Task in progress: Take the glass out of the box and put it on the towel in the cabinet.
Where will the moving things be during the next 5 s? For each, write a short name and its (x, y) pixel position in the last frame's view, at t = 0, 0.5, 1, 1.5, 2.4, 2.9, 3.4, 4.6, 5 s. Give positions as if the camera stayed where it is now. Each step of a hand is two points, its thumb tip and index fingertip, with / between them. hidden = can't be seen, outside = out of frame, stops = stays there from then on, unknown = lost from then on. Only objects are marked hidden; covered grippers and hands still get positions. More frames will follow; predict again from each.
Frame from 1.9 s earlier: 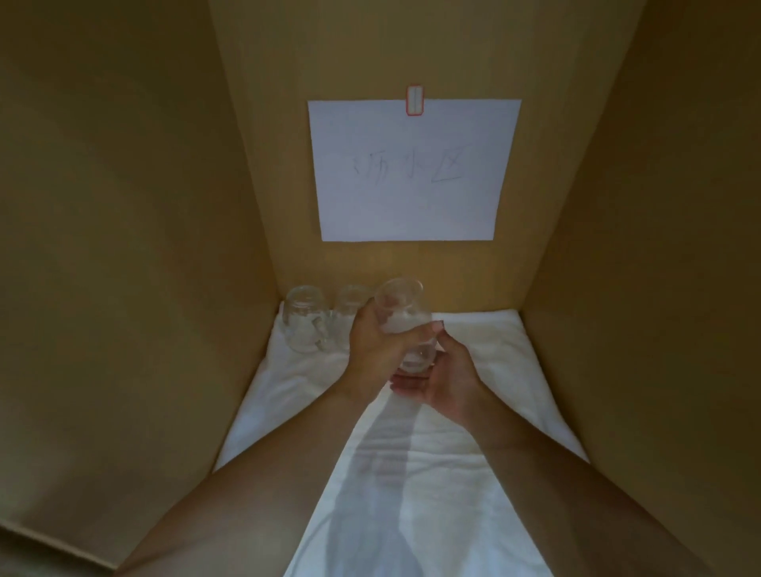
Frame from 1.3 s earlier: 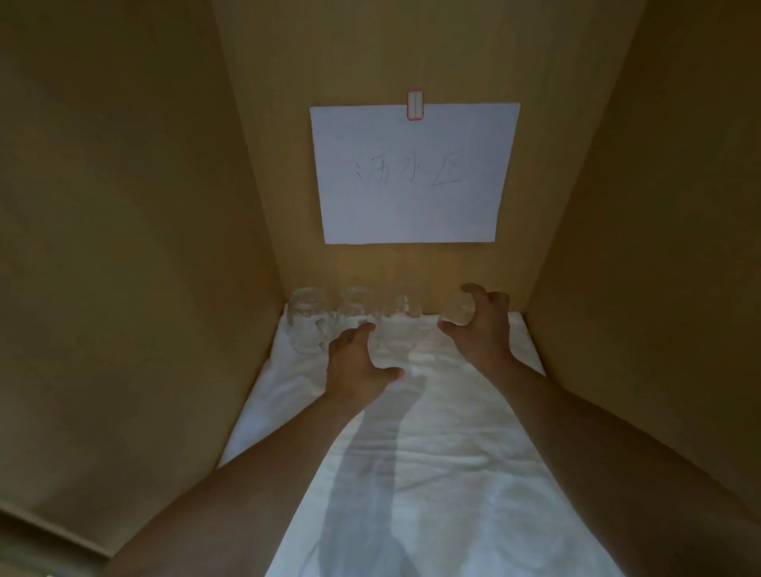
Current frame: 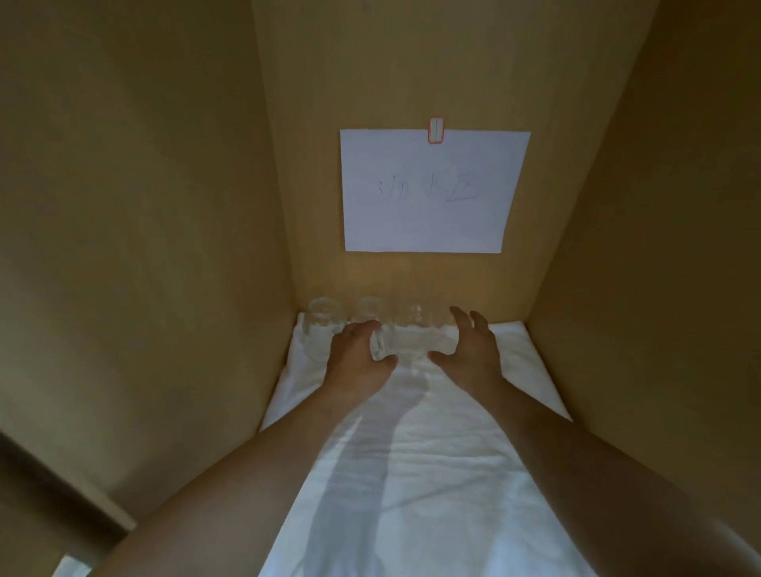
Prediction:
clear rounded tumbler: (416, 340) (451, 321) stops
left hand: (395, 353)/(376, 322) (384, 374)/(364, 339) (375, 475)/(339, 427) outside outside outside outside outside/(118, 545) (180, 566)/(172, 530)
right hand: (427, 352)/(454, 307) (405, 390)/(431, 335) (400, 488)/(409, 404) outside outside outside outside outside outside/(246, 569)

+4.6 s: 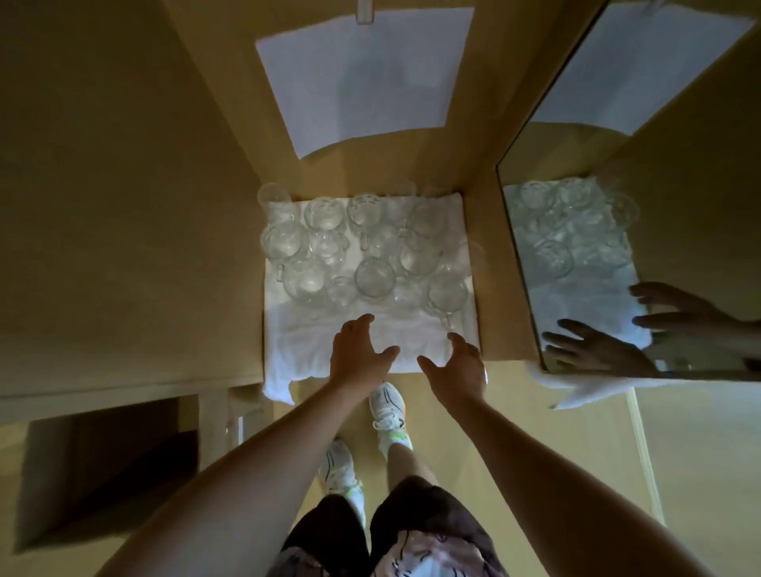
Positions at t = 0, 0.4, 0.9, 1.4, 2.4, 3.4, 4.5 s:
dimpled glass mug with handle: (446, 293) (446, 293) (446, 293) (448, 299) (469, 298) hidden outside
tall clear drinking glass: (407, 294) (407, 294) (407, 294) (406, 306) (356, 285) hidden outside
left hand: (396, 344)/(368, 313) (410, 322)/(378, 294) (424, 313)/(393, 282) (421, 313)/(392, 284) (399, 389)/(318, 277) unknown
right hand: (419, 357)/(452, 333) (427, 329)/(462, 319) (431, 317)/(443, 324) (431, 323)/(444, 340) (441, 341)/(464, 355) unknown

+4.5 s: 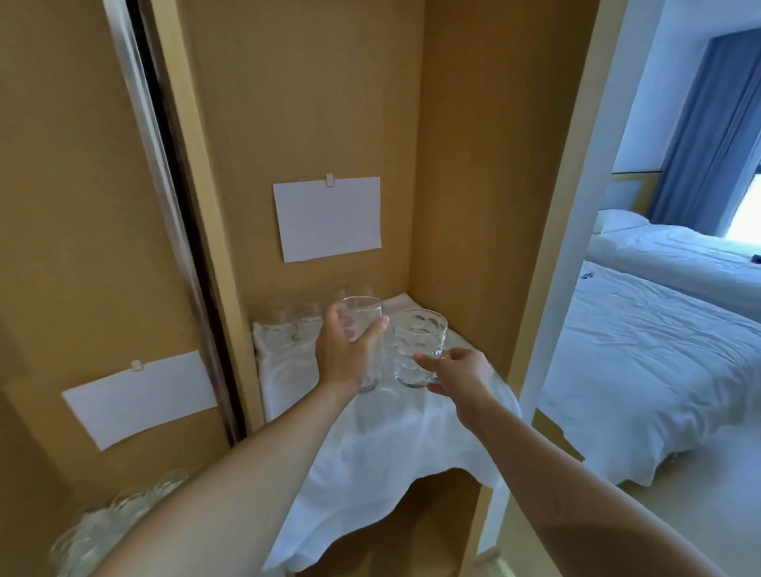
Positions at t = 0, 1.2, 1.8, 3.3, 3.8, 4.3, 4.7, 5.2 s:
dimpled glass mug with handle: (419, 347) (397, 331) (393, 335) (391, 336) (399, 308) (390, 305) stops
left hand: (384, 314)/(352, 306) (385, 323)/(354, 316) (368, 322)/(339, 319) (366, 318)/(337, 317) (364, 316)/(336, 316) (366, 317)/(337, 316) (368, 317)/(340, 314) (379, 298)/(351, 303)
right hand: (416, 354)/(444, 366) (400, 337)/(420, 342) (396, 351)/(398, 331) (379, 337)/(383, 306) (392, 315)/(391, 285) (390, 309)/(382, 282) (385, 312)/(385, 288) (381, 311)/(372, 331)

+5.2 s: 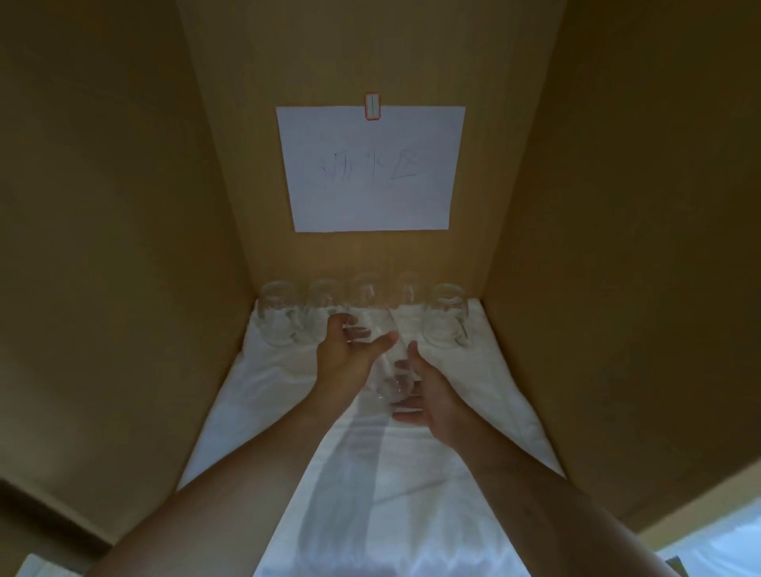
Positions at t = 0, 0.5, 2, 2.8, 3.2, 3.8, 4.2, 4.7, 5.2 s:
tall clear drinking glass: (383, 357) (352, 356) (279, 327) (274, 330) (274, 330) (274, 330) (274, 330) (274, 330) hidden
left hand: (397, 335)/(359, 322) (336, 376)/(300, 347) (282, 394)/(258, 373) (317, 386)/(282, 345) (269, 456)/(230, 408) outside outside outside outside
right hand: (406, 344)/(389, 368) (364, 356)/(385, 337) (287, 356)/(283, 297) (339, 399)/(351, 336) (305, 456)/(321, 378) outside outside outside outside

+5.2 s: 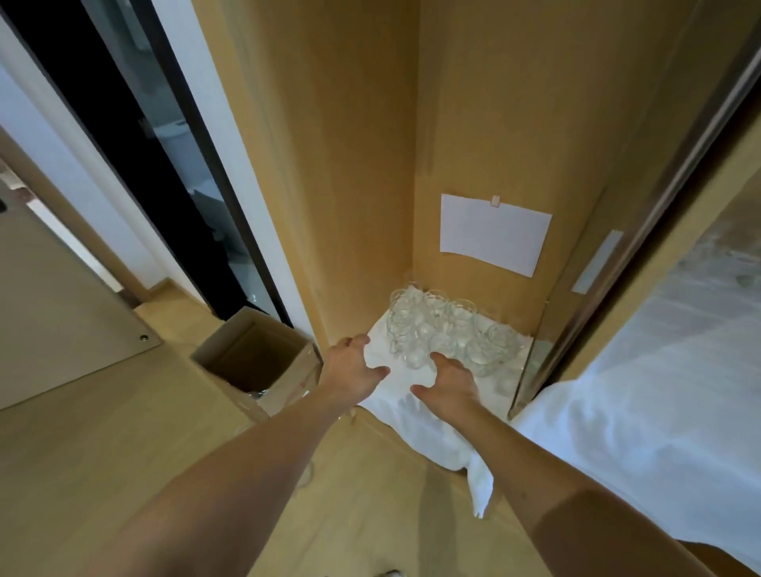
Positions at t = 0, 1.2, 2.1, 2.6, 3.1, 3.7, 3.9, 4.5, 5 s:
dimpled glass mug with handle: hidden (396, 305) (400, 322) (401, 322) (396, 310) (389, 257) (380, 238) (357, 166) (378, 189)
clear rounded tumbler: (415, 355) (415, 355) (415, 355) (416, 358) (427, 340) (437, 308) (443, 282) (438, 217) (449, 296)
left hand: (388, 365)/(366, 336) (384, 336)/(374, 327) (400, 342)/(392, 344) (394, 341)/(393, 346) (388, 330)/(386, 335) (385, 269)/(379, 274) (373, 251)/(367, 256) (337, 180)/(344, 191) (339, 208)/(345, 225)
right hand: (409, 382)/(432, 351) (399, 346)/(423, 340) (406, 347)/(424, 332) (405, 354)/(422, 338) (407, 335)/(432, 323) (417, 299)/(454, 279) (417, 277)/(457, 258) (407, 193)/(464, 174) (396, 232)/(481, 239)

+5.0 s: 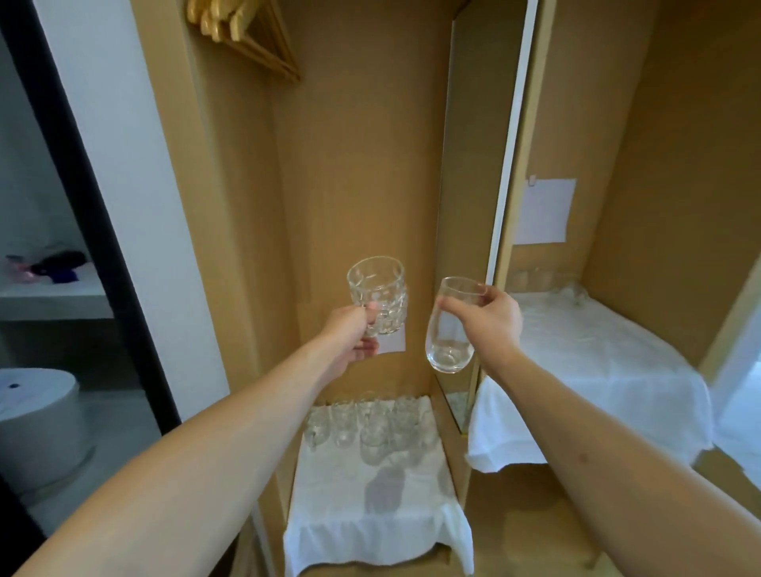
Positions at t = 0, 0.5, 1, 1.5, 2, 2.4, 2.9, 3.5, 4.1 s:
dimpled glass mug with handle: (378, 295) (492, 288) (587, 303) (580, 314) (540, 310) (528, 311) stops
clear rounded tumbler: (455, 325) (580, 324) (707, 337) (688, 335) (608, 310) (585, 309) (580, 304) (565, 306) (565, 308)
left hand: (375, 307)/(374, 318) (486, 299)/(481, 314) (592, 310)/(588, 328) (588, 316)/(586, 332) (547, 310)/(547, 322) (534, 311)/(535, 321) (541, 319)/(539, 324) (522, 327)/(518, 324) (557, 319)/(517, 311)
right hand: (439, 297)/(464, 292) (564, 285)/(587, 285) (685, 299)/(704, 298) (670, 302)/(686, 295) (594, 287)/(607, 283) (574, 290)/(585, 287) (566, 298)/(576, 293) (555, 321)/(561, 310) (556, 324)/(563, 310)

